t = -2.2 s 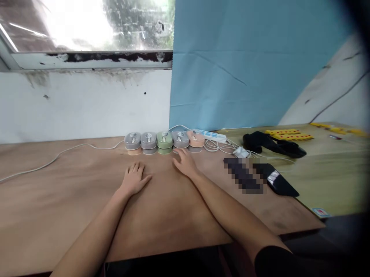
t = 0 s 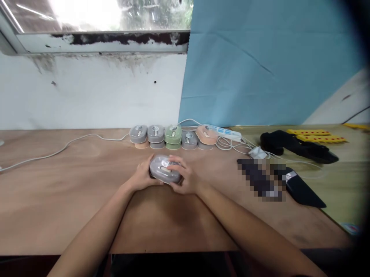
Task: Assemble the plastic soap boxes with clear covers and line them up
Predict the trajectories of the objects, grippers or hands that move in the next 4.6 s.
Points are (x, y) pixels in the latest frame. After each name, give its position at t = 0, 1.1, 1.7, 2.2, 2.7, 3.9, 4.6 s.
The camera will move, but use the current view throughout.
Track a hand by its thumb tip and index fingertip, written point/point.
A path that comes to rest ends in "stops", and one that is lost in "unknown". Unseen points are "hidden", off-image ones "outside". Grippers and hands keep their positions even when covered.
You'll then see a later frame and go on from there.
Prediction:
grey soap box shell: (165, 171) (163, 174) (163, 170) (195, 148) (203, 158) (206, 185) (201, 208)
clear soap box cover: (165, 165) (182, 160) (182, 160) (182, 160) (182, 160) (176, 193) (176, 212)
cream soap box tray: hidden (162, 188) (155, 183) (142, 162) (146, 164) (149, 185) (144, 211)
left hand: (163, 184)/(154, 154) (162, 184)/(154, 156) (163, 177)/(154, 151) (148, 162)/(135, 149) (153, 167)/(140, 152) (174, 195)/(170, 177) (175, 200)/(172, 185)
right hand: (172, 183)/(167, 170) (180, 169)/(181, 154) (168, 178)/(169, 157) (191, 154)/(203, 143) (193, 168)/(192, 154) (191, 189)/(192, 180) (203, 136)/(210, 128)

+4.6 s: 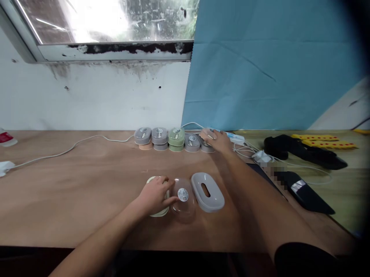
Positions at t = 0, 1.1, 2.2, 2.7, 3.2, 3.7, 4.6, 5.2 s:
peach soap box shell: (208, 136) (139, 153) (150, 157) (152, 158) (169, 170) (174, 168) (202, 149) (207, 149)
clear soap box cover: (208, 132) (178, 166) (179, 197) (181, 197) (183, 199) stops
left hand: (178, 199)/(175, 185) (143, 153)/(124, 149) (154, 158)/(136, 148) (157, 160)/(139, 148) (171, 182)/(158, 152) (173, 181)/(163, 155) (160, 170)/(151, 168) (154, 182)/(154, 176)
right hand: (205, 139)/(213, 130) (178, 180)/(181, 158) (176, 231)/(177, 196) (186, 219)/(181, 196) (178, 194)/(175, 152) (177, 184)/(177, 157) (206, 149)/(205, 147) (216, 146)/(202, 147)

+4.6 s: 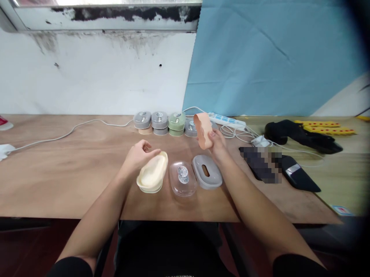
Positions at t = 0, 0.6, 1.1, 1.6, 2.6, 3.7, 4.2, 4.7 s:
peach soap box shell: (203, 131) (209, 132) (216, 147) (214, 165) (222, 160) stops
grey soap box shell: (208, 129) (208, 129) (208, 129) (208, 129) (208, 129) (214, 132) (229, 118) (181, 144)
clear soap box cover: (208, 125) (208, 125) (208, 125) (208, 125) (208, 125) (216, 129) (233, 116) (189, 141)
cream soap box tray: hidden hidden hidden hidden hidden hidden (220, 120) (171, 152)
left hand: (161, 152)/(152, 150) (154, 163)/(154, 158) (152, 161)/(144, 160) (149, 168)/(144, 163) (151, 167)/(150, 159) (151, 203)/(156, 168) (153, 183)/(158, 173) (190, 165)/(179, 139)
right hand: (208, 131)/(207, 129) (218, 127)/(203, 129) (221, 149)/(217, 156) (220, 166)/(222, 172) (221, 137)/(221, 135) (212, 135)/(218, 124) (228, 125)/(233, 112) (184, 166)/(186, 131)

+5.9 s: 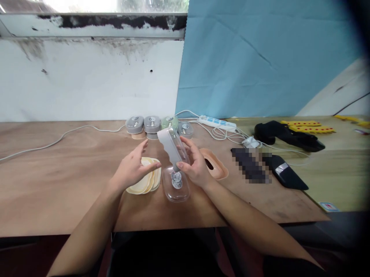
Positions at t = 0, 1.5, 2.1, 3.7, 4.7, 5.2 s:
grey soap box shell: (172, 148) (156, 154) (161, 154) (168, 158) (195, 142) (228, 159)
clear soap box cover: (178, 144) (162, 150) (167, 151) (174, 161) (181, 181) (177, 178)
cream soap box tray: (140, 178) (118, 185) (118, 185) (118, 185) (118, 185) (128, 180)
left hand: (162, 165)/(151, 142) (163, 162)/(158, 146) (167, 169)/(162, 146) (171, 168)/(170, 146) (195, 205)/(202, 184) (128, 192)/(126, 163)
right hand: (176, 164)/(179, 137) (163, 176)/(166, 140) (159, 178)/(164, 137) (173, 154)/(168, 142) (208, 139)/(211, 128) (236, 157)/(233, 159)

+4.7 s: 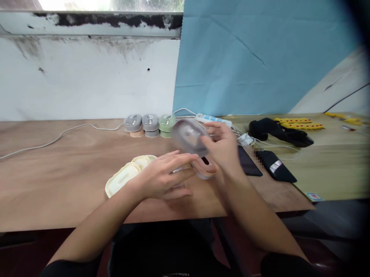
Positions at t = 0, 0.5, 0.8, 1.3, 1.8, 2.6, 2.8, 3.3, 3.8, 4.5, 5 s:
cream soap box tray: (143, 163) (143, 163) (143, 163) (143, 163) (143, 163) (128, 168) (130, 172) stops
grey soap box shell: (190, 138) (223, 155) stops
cream soap box tray: (121, 179) (127, 175) (138, 170) (144, 165) (136, 163) (145, 143) (137, 153) (124, 166) (123, 161) (116, 158) (112, 157)
left hand: (190, 195)/(196, 176) (128, 187)/(125, 160) (141, 171)/(130, 156) (148, 165)/(141, 152) (139, 160)/(138, 156) (137, 180)/(120, 157) (137, 181)/(120, 159) (137, 182)/(113, 159) (134, 180)/(122, 164) (130, 177)/(124, 174) (119, 172)/(117, 181)
right hand: (202, 135)/(205, 125) (230, 153)/(228, 155) (224, 151)/(225, 149) (174, 155)/(172, 147) (154, 157)/(144, 144) (159, 139)/(159, 140) (152, 144)/(152, 143) (138, 153)/(139, 154) (164, 121)/(164, 117) (142, 152)/(127, 146) (127, 148)/(128, 149)

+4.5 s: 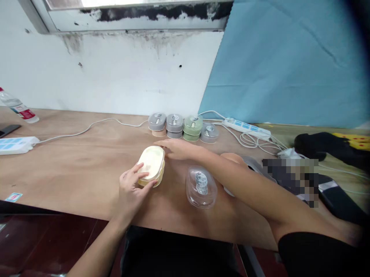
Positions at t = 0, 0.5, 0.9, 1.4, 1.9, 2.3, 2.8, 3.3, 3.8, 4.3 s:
cream soap box tray: (151, 163) (145, 162) (151, 169) (153, 170) (152, 175) stops
green soap box: (193, 125) (193, 125) (193, 125) (193, 125) (193, 125) (193, 125) (190, 147) (170, 150) stops
clear soap box cover: (193, 121) (193, 121) (193, 121) (193, 121) (193, 121) (194, 120) (194, 138) (220, 142) (201, 185) (199, 180)
left hand: (155, 180)/(148, 176) (143, 173)/(140, 181) (149, 187)/(137, 171) (152, 189)/(138, 165) (150, 179)/(140, 156) (157, 175)/(151, 158) (172, 156)/(185, 143) (169, 145)/(175, 139) (164, 147)/(167, 138) (168, 148)/(170, 140)
right hand: (166, 155)/(152, 146) (151, 148)/(152, 149) (154, 155)/(154, 154) (156, 151)/(157, 149) (186, 129)/(196, 115) (191, 127)/(198, 113) (194, 172)/(197, 127) (241, 146)/(222, 138) (198, 201)/(196, 179) (195, 192)/(198, 172)

